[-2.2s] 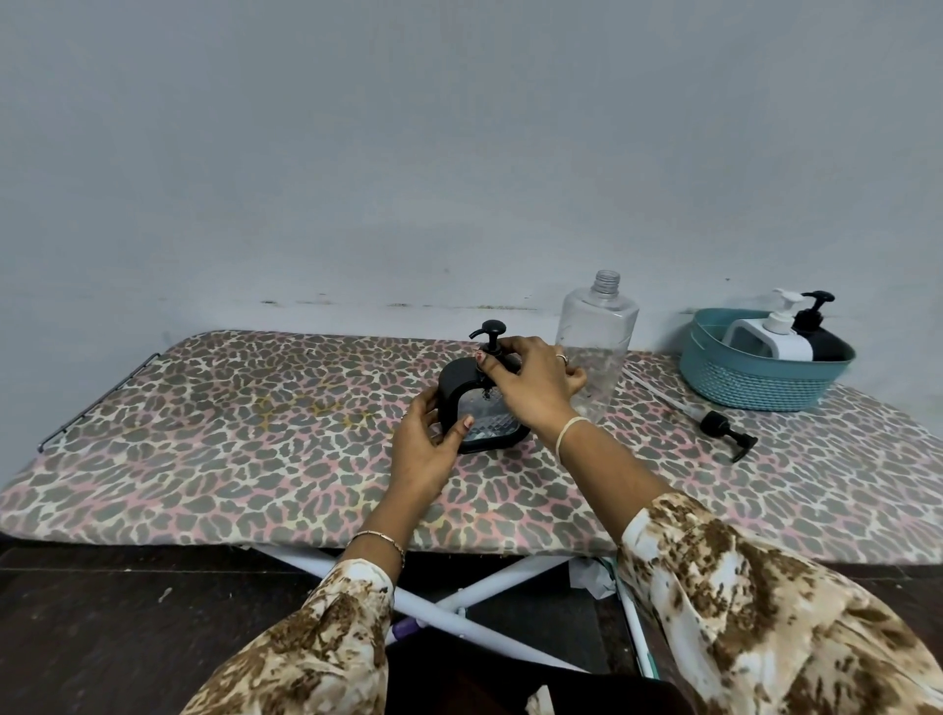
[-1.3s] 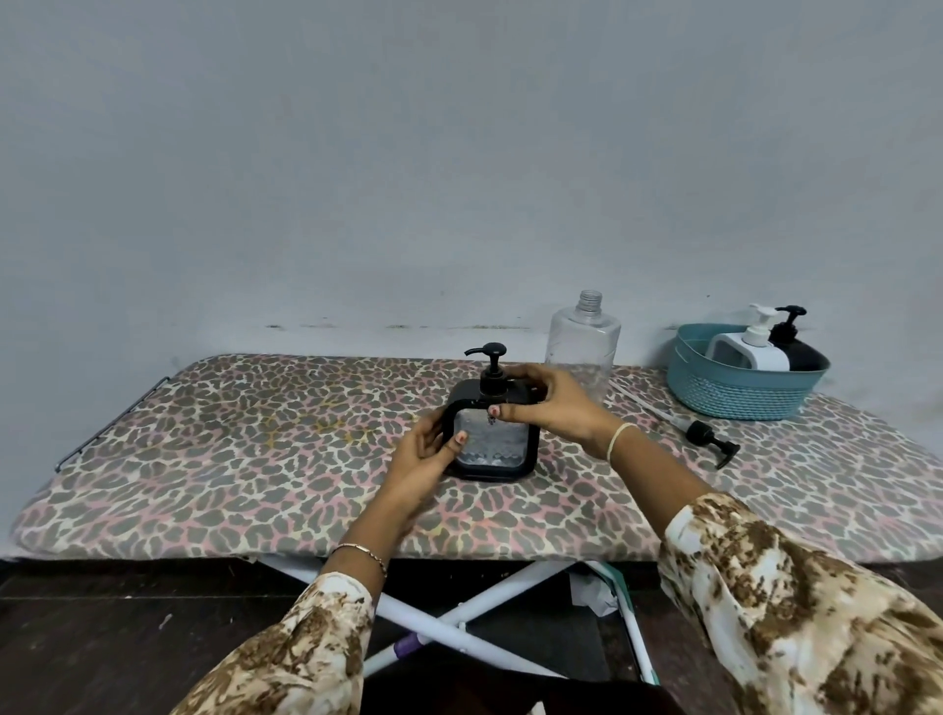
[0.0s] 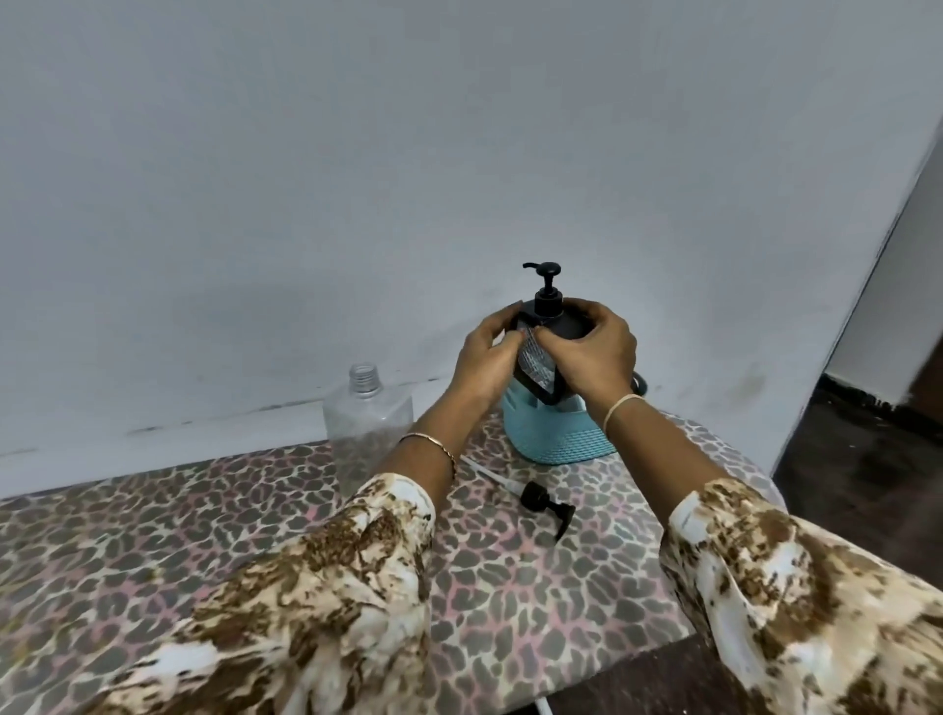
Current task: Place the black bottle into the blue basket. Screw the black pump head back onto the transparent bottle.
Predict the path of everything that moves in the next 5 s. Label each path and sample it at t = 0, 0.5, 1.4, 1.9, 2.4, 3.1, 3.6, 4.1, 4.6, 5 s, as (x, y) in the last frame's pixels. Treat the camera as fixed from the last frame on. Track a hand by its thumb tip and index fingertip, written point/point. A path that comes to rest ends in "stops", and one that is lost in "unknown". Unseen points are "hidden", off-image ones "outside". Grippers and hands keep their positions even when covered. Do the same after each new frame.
black square pump bottle: (547, 351) (552, 359) (556, 390) (541, 396) stops
transparent plastic bottle: (368, 435) (368, 435) (368, 435) (368, 435) (368, 435) (368, 435) (368, 435) (368, 435) (368, 435) (383, 450)
black pump head with long tube: (536, 498) (536, 498) (536, 498) (536, 498) (536, 498) (537, 494) (534, 485) (552, 373) (560, 211) (464, 194)
left hand: (522, 333)/(530, 304) (559, 334)/(544, 323) (550, 377)/(540, 362) (536, 379)/(504, 364) (537, 380)/(511, 366) (519, 475)/(498, 443) (508, 501)/(529, 454) (507, 446)/(486, 388) (392, 429)/(317, 387) (409, 423)/(324, 370)
right hand: (536, 325)/(560, 300) (540, 344)/(569, 336) (629, 381)/(646, 363) (642, 392)/(648, 374) (644, 392)/(646, 373) (530, 488)/(561, 472) (520, 494)/(543, 472) (521, 376)/(545, 362) (535, 201)/(559, 195) (439, 188)/(464, 180)

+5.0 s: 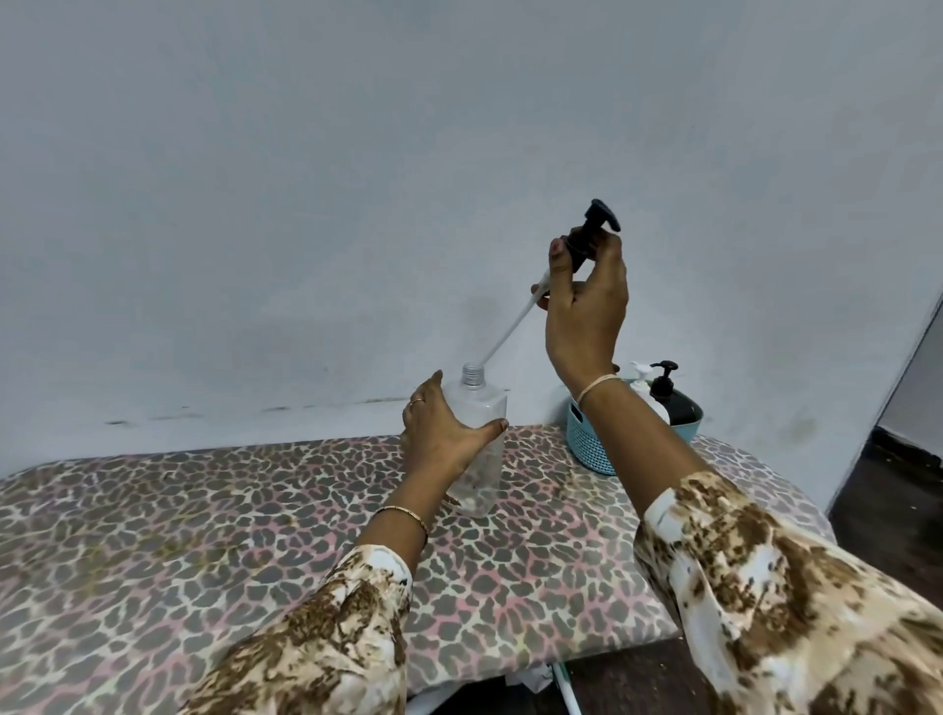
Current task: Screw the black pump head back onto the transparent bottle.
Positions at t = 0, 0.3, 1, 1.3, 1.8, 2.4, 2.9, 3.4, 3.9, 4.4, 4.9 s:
black pump head with long tube: (581, 243) (555, 236) (477, 329) (473, 354) (476, 360) stops
right hand: (565, 239)/(579, 233) (539, 235)/(546, 229) (469, 333)/(466, 323) (467, 356)/(461, 342) (464, 373)/(470, 355) (488, 361)/(483, 357) (479, 360)/(480, 352) (478, 363)/(481, 358) (474, 368)/(482, 362) stops

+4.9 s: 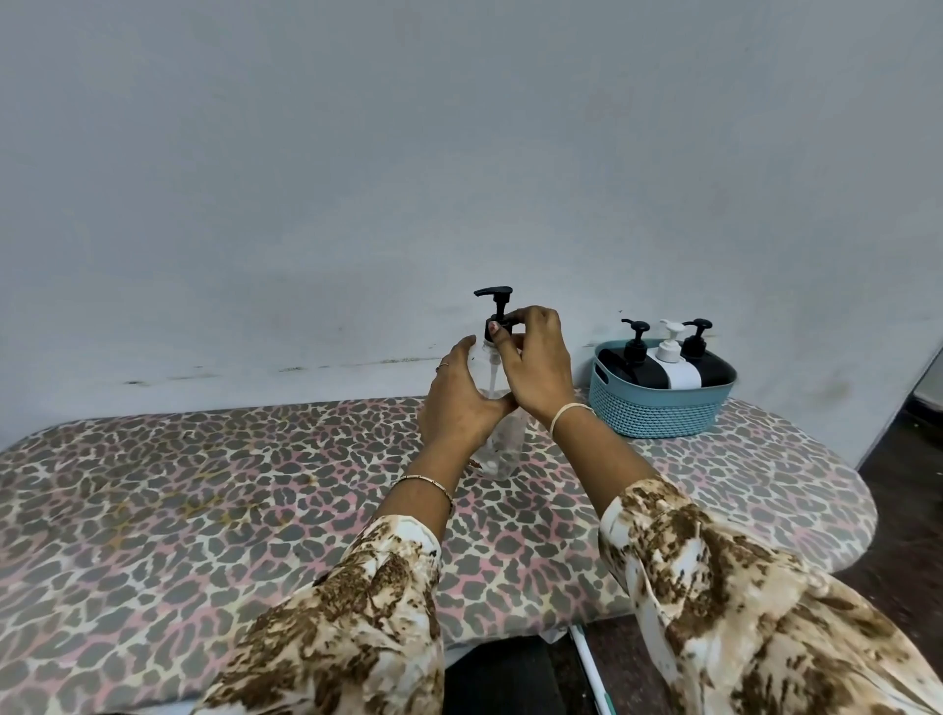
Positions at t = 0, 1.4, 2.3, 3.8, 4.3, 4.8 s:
transparent plastic bottle: (498, 407) (494, 376) (491, 371) (573, 346) (572, 349) (574, 354)
black pump head with long tube: (498, 324) (494, 326) (496, 320) (580, 306) stops
left hand: (527, 388)/(470, 334) (526, 351)/(473, 329) (526, 357)/(472, 335) (601, 344)/(560, 315) (592, 350)/(563, 316) (619, 338)/(557, 276)
right hand: (495, 323)/(505, 320) (497, 337)/(493, 324) (487, 333)/(492, 326) (582, 331)/(599, 313) (583, 335)/(597, 323) (636, 348)/(636, 331)

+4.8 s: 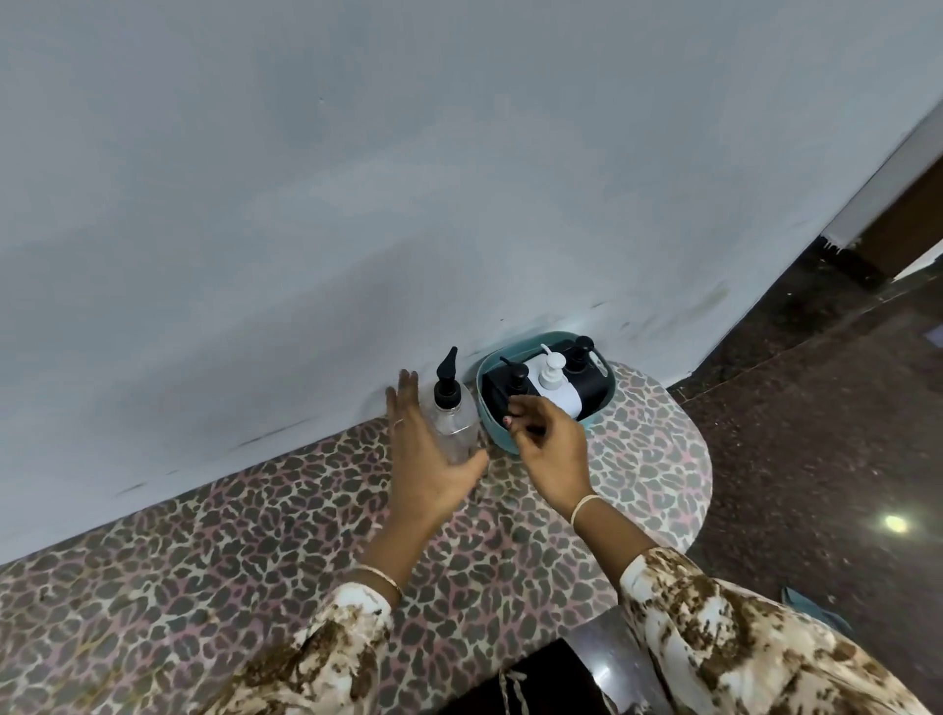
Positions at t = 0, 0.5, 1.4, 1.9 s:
left hand: (490, 448)/(413, 370) (548, 443)/(515, 392) (544, 432)/(496, 364) (539, 426)/(494, 369)
right hand: (511, 426)/(511, 400) (576, 410)/(599, 380) (560, 403)/(591, 357) (563, 403)/(595, 359)

